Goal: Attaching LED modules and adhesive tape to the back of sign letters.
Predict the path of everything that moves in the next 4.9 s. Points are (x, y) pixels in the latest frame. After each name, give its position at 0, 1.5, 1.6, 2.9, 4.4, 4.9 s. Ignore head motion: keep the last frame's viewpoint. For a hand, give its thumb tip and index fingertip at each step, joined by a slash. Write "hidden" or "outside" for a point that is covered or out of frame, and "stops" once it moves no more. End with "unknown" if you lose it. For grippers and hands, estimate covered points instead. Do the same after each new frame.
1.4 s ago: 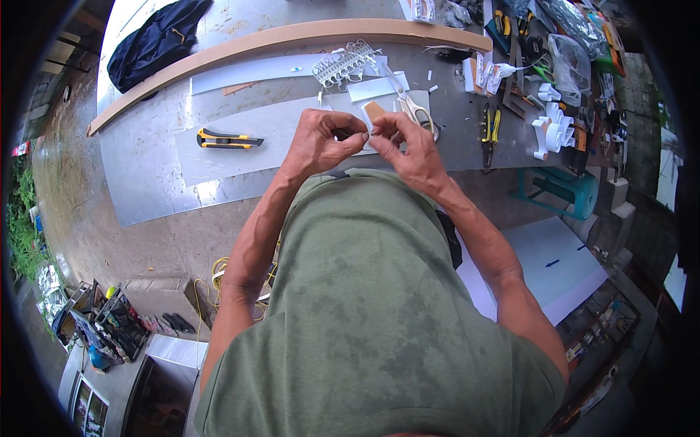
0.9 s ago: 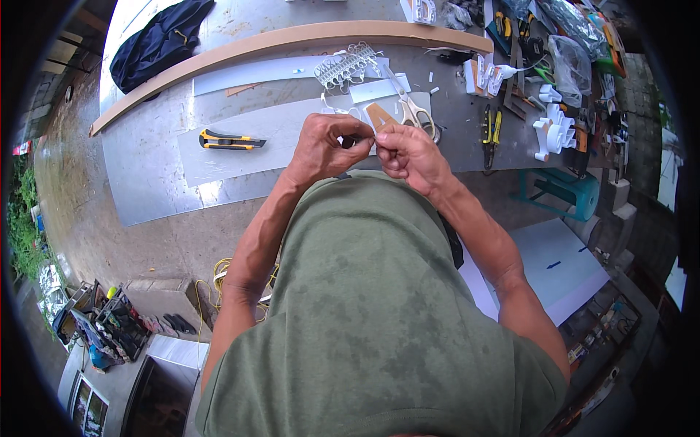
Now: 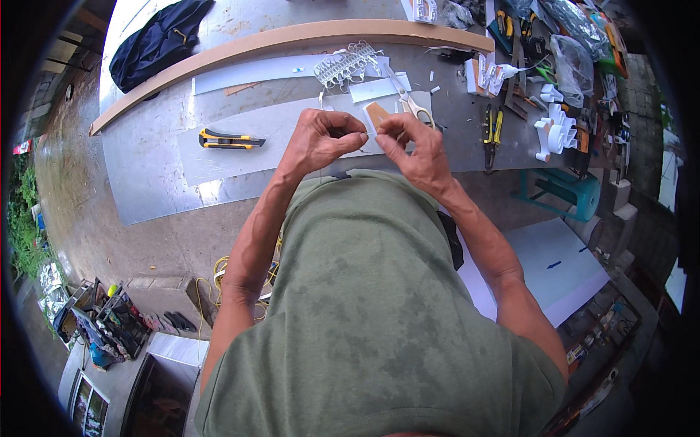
left hand: (363, 138)/(362, 136) (370, 136)/(370, 133) (370, 136)/(370, 133) (365, 130)/(368, 127) (324, 125)/(325, 120) (310, 128)/(304, 109)
right hand: (380, 135)/(384, 126) (380, 134)/(382, 127) (380, 135)/(382, 127) (373, 134)/(378, 117) (334, 126)/(334, 117) (444, 138)/(450, 140)

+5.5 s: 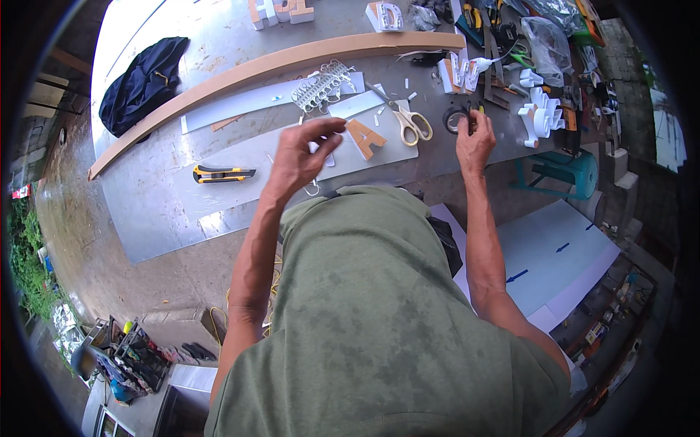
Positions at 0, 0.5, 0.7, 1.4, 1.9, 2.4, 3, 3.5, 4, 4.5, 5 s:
black electrical tape roll: (457, 120) (364, 144) (330, 141) (329, 158) (333, 168) (319, 186) (323, 202) (328, 197) (311, 191) (287, 193) (298, 194)
cream-handled scissors: (405, 118) (405, 118) (405, 118) (405, 118) (405, 118) (405, 118) (405, 118) (405, 118) (403, 119) (410, 189) (395, 182)
left hand: (340, 139)/(344, 123) (365, 148)/(363, 111) (329, 139)/(331, 113) (344, 170)/(338, 149) (338, 178)/(346, 170) (345, 192)/(328, 147) (347, 197)/(346, 158) (351, 198)/(357, 162) (335, 187)/(330, 120) (327, 186)/(316, 97) (338, 191)/(332, 99)
right hand: (463, 119)/(469, 113) (367, 136)/(363, 118) (371, 124)/(355, 120) (357, 137)/(355, 139) (359, 148)/(360, 146) (359, 168)/(361, 164) (348, 145)/(359, 157) (362, 133)/(365, 147) (415, 136)/(418, 125) (427, 215)/(414, 191) (412, 207)/(399, 189)

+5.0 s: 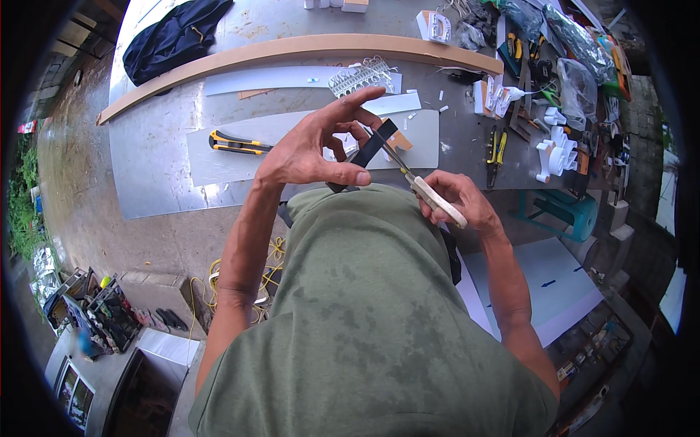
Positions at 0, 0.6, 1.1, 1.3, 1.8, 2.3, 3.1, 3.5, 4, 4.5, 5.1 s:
black electrical tape roll: (342, 179) (343, 179) (339, 182) (338, 175) hidden hidden hidden hidden (424, 135) stops
cream-handled scissors: (421, 188) (415, 181) (408, 187) (429, 177) (448, 148) (455, 147) stops
small piece of black tape: hidden hidden (390, 129) (373, 105) (407, 105) (432, 106) (404, 121) (401, 128) (372, 155) (337, 160) (334, 145)
left hand: (369, 184)/(376, 93) (370, 183)/(374, 92) (365, 189)/(374, 99) (365, 180)/(363, 92) (434, 150)/(459, 104) (414, 136)/(429, 91) (323, 109)/(337, 95) (291, 132)/(287, 123) (333, 190)/(324, 177) (325, 180)/(326, 170) (329, 163)/(323, 156)
right hand: (430, 215)/(420, 195) (423, 208)/(416, 190) (417, 212)/(411, 190) (432, 203)/(426, 177) (448, 159)/(458, 153) (435, 125)/(444, 108) (412, 121)/(410, 121) (408, 130)/(404, 131) (380, 155)/(377, 155) (343, 159)/(341, 158) (343, 142)/(339, 144)

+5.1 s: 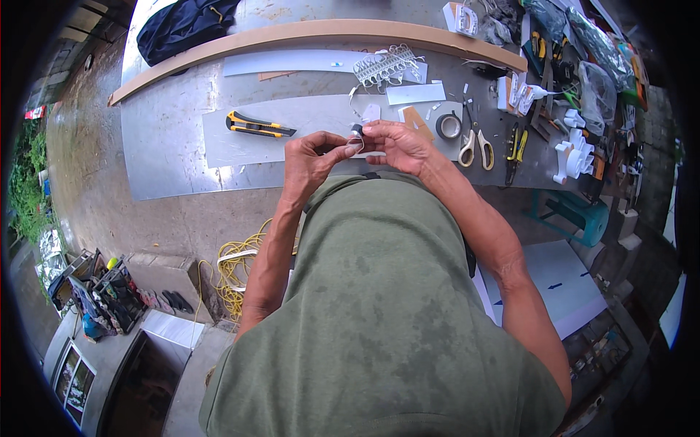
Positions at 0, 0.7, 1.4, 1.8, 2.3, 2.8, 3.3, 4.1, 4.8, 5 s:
small piece of black tape: (358, 130) (360, 129) (365, 124) (366, 124) (364, 145) (359, 151) (357, 154) (355, 149) (345, 155) (342, 151)
short white wired LED module string: (357, 142) (357, 142) (359, 144) (358, 144) (355, 140) (359, 142) (359, 143) (352, 138) (331, 150) (335, 149)
left hand: (352, 148)/(346, 140) (348, 150)/(345, 147) (356, 157)/(350, 151) (357, 157)/(354, 148) (348, 149)/(346, 147) (354, 160)/(353, 158) (355, 163)/(353, 160) (350, 154)/(348, 148) (340, 158)/(337, 151) (336, 155)/(335, 146)
right hand: (367, 128)/(363, 129) (368, 130)/(365, 128) (372, 125)/(370, 123) (373, 124)/(370, 123) (373, 143)/(368, 144) (365, 150)/(362, 151) (365, 155)/(361, 152) (362, 149)/(356, 147) (354, 147)/(340, 134) (351, 153)/(339, 142)

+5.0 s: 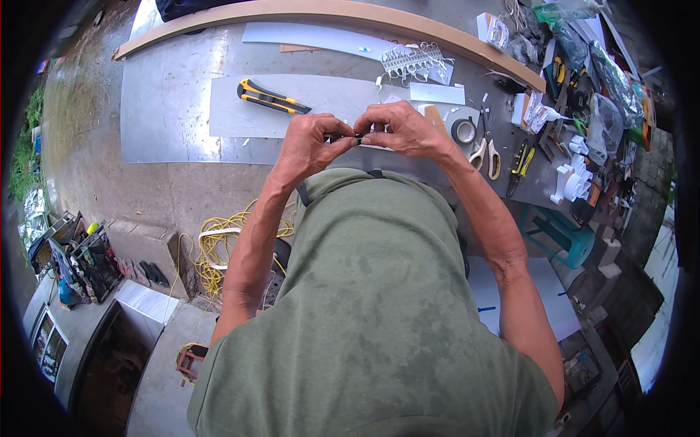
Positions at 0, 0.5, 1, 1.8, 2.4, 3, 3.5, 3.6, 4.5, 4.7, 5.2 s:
small piece of black tape: (358, 139) (368, 130) (369, 136) (368, 143) (377, 138) (388, 125) (382, 121) (385, 120) (382, 126) (385, 124) (389, 129)
short white wired LED module string: (352, 135) (363, 127) (364, 134) (368, 140) (371, 132) (382, 128) (379, 125) (381, 125) (379, 127) (383, 126) (384, 130)
left hand: (351, 142)/(351, 132) (361, 134)/(361, 125) (359, 134)/(364, 128) (363, 143)/(363, 136) (367, 132)/(364, 132) (381, 133)/(378, 126) (376, 126)/(375, 126) (377, 126)/(375, 126) (375, 133)/(376, 124) (381, 128)/(384, 117) (379, 131)/(378, 125)
right hand: (367, 142)/(356, 129) (373, 130)/(371, 126) (372, 123)/(371, 135) (369, 146)/(370, 138) (385, 145)/(378, 131) (391, 131)/(387, 128) (390, 128)/(393, 121) (390, 132)/(393, 123) (390, 130)/(394, 125) (393, 129)/(397, 124) (395, 135)/(396, 120)

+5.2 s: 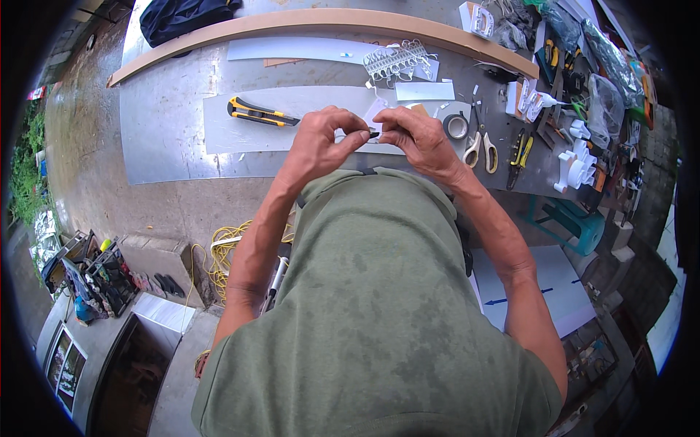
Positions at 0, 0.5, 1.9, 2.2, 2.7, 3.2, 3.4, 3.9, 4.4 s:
left hand: (365, 137)/(364, 130) (364, 139)/(367, 140) (371, 143)/(370, 141) (369, 140)/(369, 141) (368, 146)/(361, 139) (372, 146)/(373, 134) (367, 146)/(366, 140) stops
right hand: (380, 140)/(380, 125) (382, 141)/(373, 131) (383, 146)/(384, 137) (381, 147)/(379, 136) (383, 144)/(385, 140) (383, 143)/(387, 136) (383, 147)/(378, 133) (387, 148)/(375, 134) (388, 148)/(380, 138)

